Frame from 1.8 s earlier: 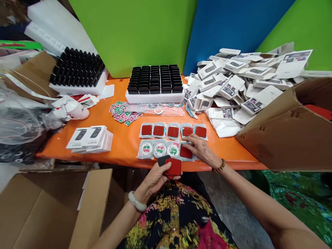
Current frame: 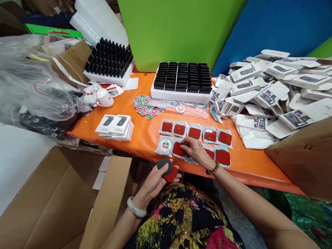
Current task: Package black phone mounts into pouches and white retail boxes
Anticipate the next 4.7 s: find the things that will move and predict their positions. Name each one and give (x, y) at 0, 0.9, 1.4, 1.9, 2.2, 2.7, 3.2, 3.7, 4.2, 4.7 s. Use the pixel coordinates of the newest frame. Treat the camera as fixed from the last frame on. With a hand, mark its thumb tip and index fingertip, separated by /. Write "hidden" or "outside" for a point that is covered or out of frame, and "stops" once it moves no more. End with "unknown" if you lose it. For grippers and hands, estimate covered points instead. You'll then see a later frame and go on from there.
stack of red adhesive pads: (170, 173) (168, 174) (164, 176) (164, 171) (178, 169) (217, 169) (245, 174) outside hidden hidden
red adhesive pad: (179, 149) hidden hidden (187, 148) stops
red adhesive pad: (164, 165) (164, 161) (164, 144) (173, 145) stops
left hand: (171, 162)/(173, 161) (170, 166)/(171, 163) (164, 167)/(166, 165) (168, 170)/(166, 158) (187, 174)/(183, 157) (222, 171)/(215, 168) (245, 176)/(231, 170) (213, 166)/(204, 162) (168, 147)/(162, 144) (173, 145)/(166, 130)
right hand: (182, 145)/(183, 147) (169, 153)/(173, 155) (169, 147)/(166, 149) (169, 158)/(167, 157) (181, 170)/(182, 169) (224, 170)/(220, 168) (257, 173)/(247, 166) outside unknown

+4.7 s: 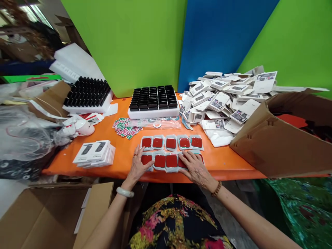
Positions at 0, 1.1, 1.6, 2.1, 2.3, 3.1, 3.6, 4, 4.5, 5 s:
red adhesive pad: (147, 160) (147, 160) (147, 160) (147, 160) (147, 160) (147, 160) (147, 160) (147, 160) (147, 160) (153, 165)
phone mount in pouch: (147, 161) (147, 161) (147, 161) (147, 161) (147, 161) (147, 161) (147, 161) (147, 161) (147, 161) (153, 165)
white retail box: hidden hidden hidden hidden hidden hidden hidden (190, 115) (146, 187) (141, 180)
left hand: (153, 160)/(145, 147) (155, 144)/(150, 135) (167, 143)/(164, 134) (156, 148)/(153, 142) (149, 154)/(147, 149) (132, 161)/(136, 155) (134, 158)/(137, 154) (149, 160)/(148, 155) (140, 178)/(153, 179) (136, 173)/(145, 169)
right hand: (179, 170)/(178, 155) (178, 146)/(178, 135) (189, 142)/(189, 133) (216, 137)/(213, 134) (214, 139)/(213, 135) (169, 138)/(168, 138) (181, 122)/(177, 120) (189, 113)/(189, 115) (150, 162)/(152, 163) (153, 165)/(151, 156)

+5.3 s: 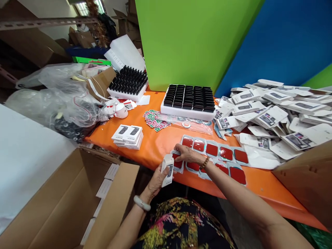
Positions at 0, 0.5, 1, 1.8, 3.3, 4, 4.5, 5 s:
red adhesive pad: (177, 162) (182, 167) (198, 160) hidden hidden hidden hidden hidden
phone mount in pouch: (177, 162) (182, 168) (199, 160) hidden hidden hidden hidden hidden
white retail box: (168, 171) (165, 173) (182, 181) (196, 199) (194, 205) (193, 199) (193, 201) (193, 205)
left hand: (169, 166)/(172, 162) (157, 163)/(173, 166) (177, 176)/(188, 178) (201, 214)/(208, 202) (194, 196)/(190, 194) (191, 189)/(182, 182) (191, 188)/(187, 189) (192, 193)/(190, 192)
right hand: (177, 160)/(174, 152) (181, 163)/(180, 159) (202, 158)/(203, 151) (198, 194)/(191, 188) (199, 199)/(194, 196) (196, 192)/(198, 185) (197, 189)/(199, 190) (197, 194)/(195, 196)

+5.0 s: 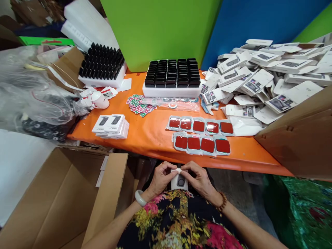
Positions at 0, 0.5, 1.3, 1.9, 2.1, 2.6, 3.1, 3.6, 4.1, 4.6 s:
pouched mount with red pad: (174, 122) (174, 122) (174, 122) (174, 122) (174, 122) (174, 122) (174, 122) (174, 122) (168, 120) (187, 136)
white retail box: (179, 180) (179, 181) (152, 139) (139, 135) stops
white retail box: hidden hidden hidden hidden hidden hidden (192, 122) (157, 152) (155, 152) (163, 153)
left hand: (178, 170)/(177, 169) (177, 170)/(176, 172) (158, 141)/(150, 127) (151, 133)/(147, 126) (157, 139)/(154, 132) (162, 144)/(160, 137) (181, 137)/(183, 129) (148, 143)/(161, 144) (146, 144)/(159, 145) (157, 145)/(170, 148)
right hand: (182, 170)/(182, 172) (180, 168)/(180, 173) (187, 140)/(184, 134) (201, 111)/(199, 109) (198, 100)/(196, 97) (213, 97)/(209, 92) (202, 126)/(206, 124) (176, 119)/(176, 117) (168, 119)/(168, 116) (183, 135)/(182, 131)

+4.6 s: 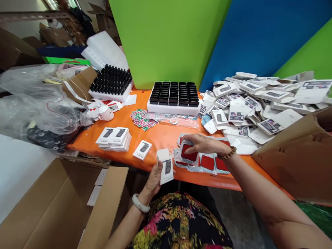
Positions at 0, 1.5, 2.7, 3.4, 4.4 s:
pouched mount with red pad: (189, 152) (183, 180) hidden hidden hidden
white retail box: (166, 168) (184, 194) (184, 196) (184, 196) (161, 158)
left hand: (161, 160)/(172, 164) (181, 190)/(193, 187) (181, 182)/(178, 180) (182, 182)/(179, 182) (165, 160)/(160, 146)
right hand: (185, 152)/(184, 147) (182, 180)/(177, 172) (186, 183)/(190, 183) (185, 182)/(186, 185) (193, 145)/(193, 140)

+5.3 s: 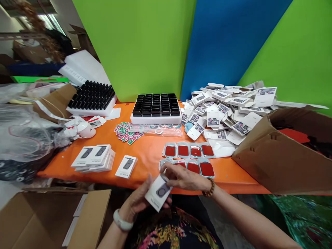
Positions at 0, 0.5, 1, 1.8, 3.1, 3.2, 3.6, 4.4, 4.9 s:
pouched mount with red pad: (170, 151) (169, 151) (167, 149) (171, 176) (182, 196) (180, 194) (174, 186) (170, 195) hidden
white retail box: (159, 192) (151, 192) (148, 188) (165, 196) (170, 211) (169, 211) (168, 206) (169, 211) (168, 213)
left hand: (151, 171)/(167, 182) (147, 182)/(155, 184) (145, 177)/(153, 179) (159, 179)/(173, 187) (169, 192)/(178, 197) (169, 192)/(178, 198) (163, 187)/(176, 196) (165, 197)/(173, 192) (164, 205)/(159, 188)
right hand: (167, 182)/(163, 174) (170, 153)/(166, 144) (166, 143)/(165, 140) (174, 171)/(170, 163) (177, 197)/(173, 194) unknown

